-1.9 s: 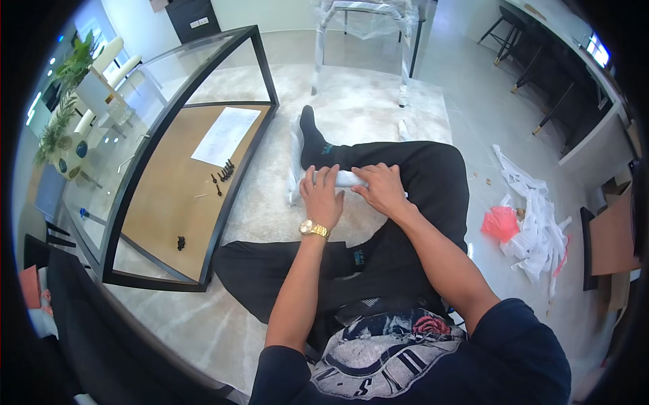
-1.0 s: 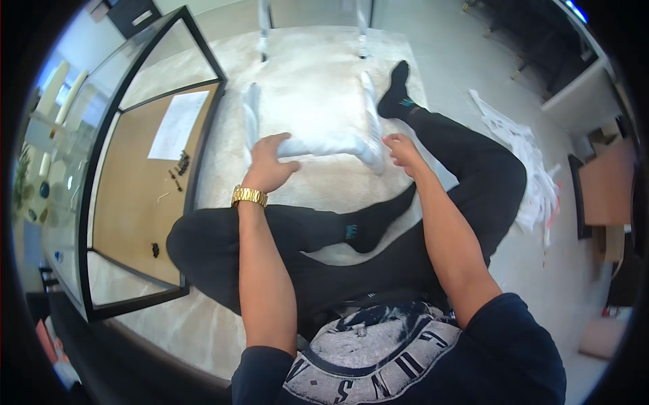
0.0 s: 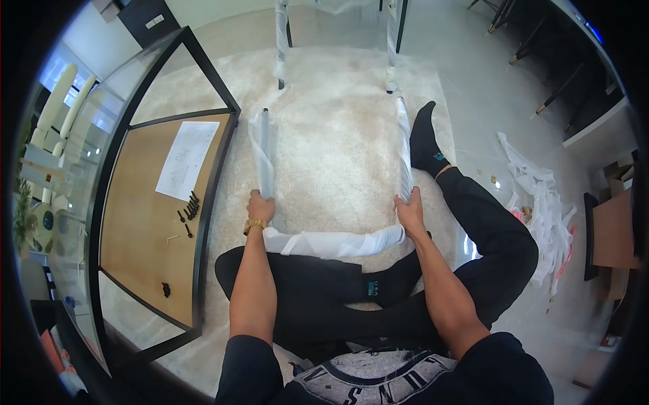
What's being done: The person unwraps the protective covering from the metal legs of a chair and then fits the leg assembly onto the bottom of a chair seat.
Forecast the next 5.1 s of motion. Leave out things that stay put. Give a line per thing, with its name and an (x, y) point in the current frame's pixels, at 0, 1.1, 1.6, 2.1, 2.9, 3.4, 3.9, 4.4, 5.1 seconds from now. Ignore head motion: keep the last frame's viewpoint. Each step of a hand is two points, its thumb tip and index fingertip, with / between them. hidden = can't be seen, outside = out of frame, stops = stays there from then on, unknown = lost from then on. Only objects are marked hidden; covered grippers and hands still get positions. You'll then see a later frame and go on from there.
black metal chair leg frame: (335, 244) (345, 247) (344, 247) (346, 253) (352, 249) (349, 251) (346, 248) (343, 249) (333, 248)
white foam wrapping strip: (264, 167) (248, 142) (236, 142) (227, 144) (249, 114) (225, 141) (300, 188) (324, 191) (247, 156)
white foam wrapping strip: (405, 157) (425, 155) (428, 162) (430, 167) (439, 168) (433, 169) (424, 166) (434, 161) (414, 161)
left hand: (273, 199)/(261, 192) (242, 140)/(244, 130) (188, 109)/(197, 107) (167, 127)/(168, 110) (200, 44)/(199, 38) (134, 123)/(141, 120) (217, 161)/(212, 144) (278, 161)/(278, 147) (243, 167)/(250, 167)
right hand: (396, 200)/(410, 188) (441, 132)/(443, 121) (452, 124)/(452, 116) (457, 133)/(455, 125) (456, 135)/(453, 128) (457, 136)/(454, 125) (453, 131)/(456, 119) (319, 164)/(318, 152) (260, 142)/(271, 131)

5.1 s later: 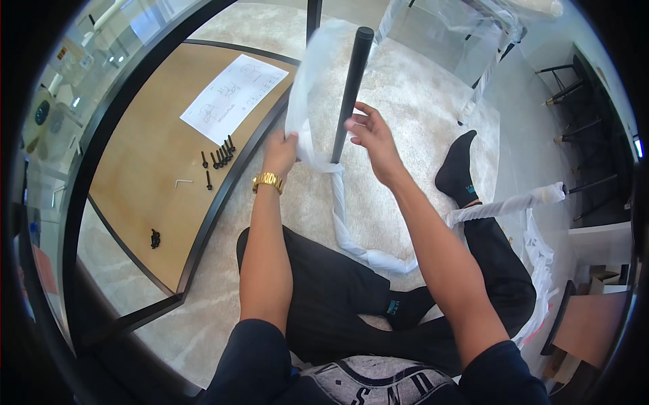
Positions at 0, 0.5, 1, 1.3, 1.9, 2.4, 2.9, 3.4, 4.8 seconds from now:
black metal chair leg frame: (381, 260) (404, 296) (430, 325) (435, 327) (436, 316) (433, 311) (420, 302) (379, 264) (413, 276)
white foam wrapping strip: (302, 122) (295, 148) (346, 154) (358, 156) (341, 169) (325, 195) (339, 216) (373, 296) (391, 252)
white foam wrapping strip: (492, 209) (517, 238) (549, 260) (545, 268) (536, 262) (530, 248) (519, 230) (464, 178) (495, 210)
left hand: (294, 133)/(299, 134) (278, 148)/(283, 148) (354, 194)/(363, 171) (345, 187)/(344, 175) (344, 192)/(341, 177) (326, 212)/(325, 205) (378, 280)/(377, 254) (382, 289)/(388, 275) (406, 151)/(375, 179)
right hand: (348, 118)/(353, 109) (483, 74)/(468, 116) (575, 157)/(546, 188) (562, 164)/(528, 192) (521, 132)/(494, 174) (401, 144)/(394, 181) (345, 196)/(347, 184) (356, 261)/(360, 222) (358, 251)/(359, 230)

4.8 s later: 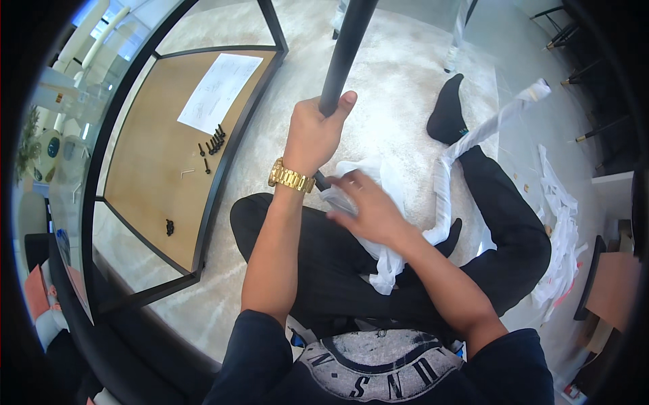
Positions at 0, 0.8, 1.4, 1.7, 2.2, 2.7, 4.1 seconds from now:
black metal chair leg frame: (390, 221) (394, 226) (381, 229) (384, 218) (380, 248) (392, 247) (392, 193)
white foam wrapping strip: (375, 202) (437, 220) (429, 200) (378, 208) (355, 204) (367, 205) (363, 198)
white foam wrapping strip: (472, 139) (470, 132) (458, 114) (462, 167) (451, 156) (465, 185) (459, 142)
left hand: (355, 95)/(334, 128) (346, 71)/(331, 99) (307, 91)/(297, 111) (297, 115)/(290, 136) (299, 123)/(295, 142) (304, 130)/(299, 151) (361, 210)/(353, 189)
right hand: (341, 204)/(337, 183) (486, 198)/(472, 181) (444, 227)/(441, 213) (490, 185)/(481, 180) (437, 229)/(438, 213) (489, 182)/(476, 185) (377, 209)/(380, 197)

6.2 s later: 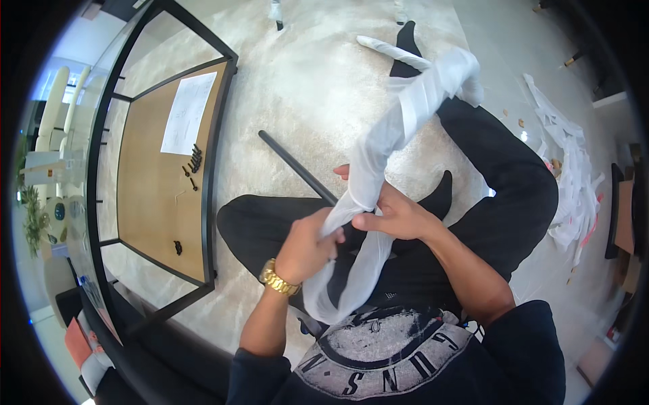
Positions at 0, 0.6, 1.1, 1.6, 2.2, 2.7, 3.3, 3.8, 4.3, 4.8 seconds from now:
black metal chair leg frame: (390, 137) (415, 151) (417, 169) (460, 200) (468, 193) (468, 193) (468, 193) (468, 193) (468, 193) (465, 152)
white foam wrapping strip: (360, 258) (381, 187) (477, 215) (567, 369) (329, 177) (549, 238) (257, 173) (375, 134) (606, 222) hidden
white foam wrapping strip: (436, 81) (444, 90) (455, 99) (459, 103) (476, 84) (476, 84) (476, 84) (476, 84) (476, 84) (487, 93)
left hand: (341, 239)/(343, 220) (379, 146)/(381, 121) (366, 243)/(361, 206) (465, 223)/(459, 163) (421, 183)/(421, 190) (402, 171)/(404, 165) (314, 85)/(321, 89) (422, 191)/(414, 203) (483, 138)/(488, 71) (440, 100)/(450, 87)
right hand: (350, 227)/(344, 174) (404, 164)/(374, 163) (578, 256)/(563, 211) (526, 215)/(562, 69) (459, 198)/(460, 185) (570, 311)/(564, 243) (469, 265)/(453, 230) (450, 165)/(443, 151) (608, 304)/(618, 238) unknown

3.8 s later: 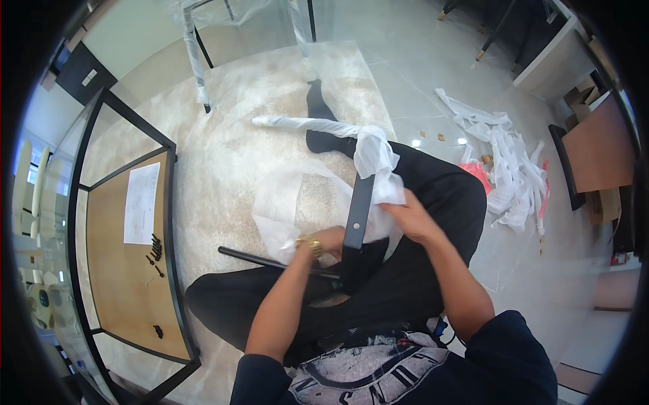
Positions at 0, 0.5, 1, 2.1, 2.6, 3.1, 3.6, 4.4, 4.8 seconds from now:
black metal chair leg frame: (360, 208) (360, 208) (357, 197) (379, 184) stops
white foam wrapping strip: (304, 197) (510, 199) (563, 134) (553, 206) stops
white foam wrapping strip: (355, 134) (355, 134) (381, 138) (405, 110) (375, 132) (342, 118) (378, 140) (336, 103) (392, 165)
left hand: (362, 235)/(359, 247) (392, 175)/(380, 116) (348, 154)/(356, 139) (361, 143)/(351, 110) (322, 143)/(327, 145) (345, 123)/(336, 111) (356, 194)/(360, 189) (344, 107)/(343, 113) (366, 187)/(377, 190)
right hand: (373, 207)/(367, 196) (562, 264)/(552, 202) unknown

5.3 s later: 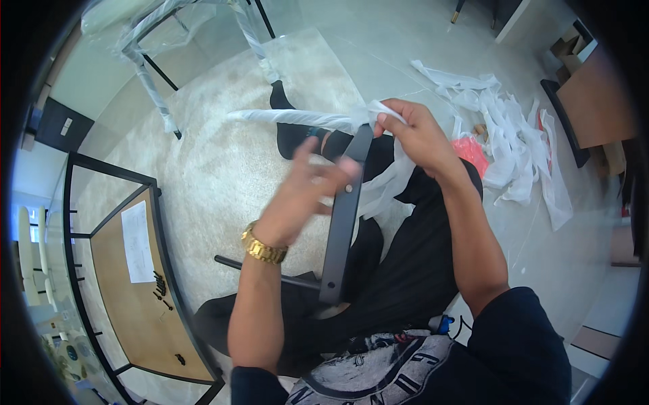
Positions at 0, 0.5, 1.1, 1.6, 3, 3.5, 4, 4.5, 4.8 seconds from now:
black metal chair leg frame: (343, 223) (328, 255) (357, 331) (298, 357) (303, 384) (326, 381) (312, 382) (334, 380) (347, 404)
white foam wrapping strip: (375, 116) (369, 123) (338, 140) (363, 167) (461, 144) (299, 183) (325, 116) (307, 124) (345, 58)
left hand: (342, 162)/(320, 147) (313, 345)/(289, 271) (316, 376)/(324, 329) (237, 389)/(224, 366) (238, 379)/(244, 363) (263, 386)/(275, 369) (237, 380)/(248, 362) (279, 397)/(294, 371) outside/(322, 394)
right hand: (381, 117)/(378, 129) (409, 69)/(397, 66) (252, 259)/(206, 244) (453, 185)/(420, 157) (547, 54)/(512, 50) (245, 195)/(237, 167) (397, 71)/(385, 77) (338, 43)/(339, 51) (460, 15)/(460, 18)

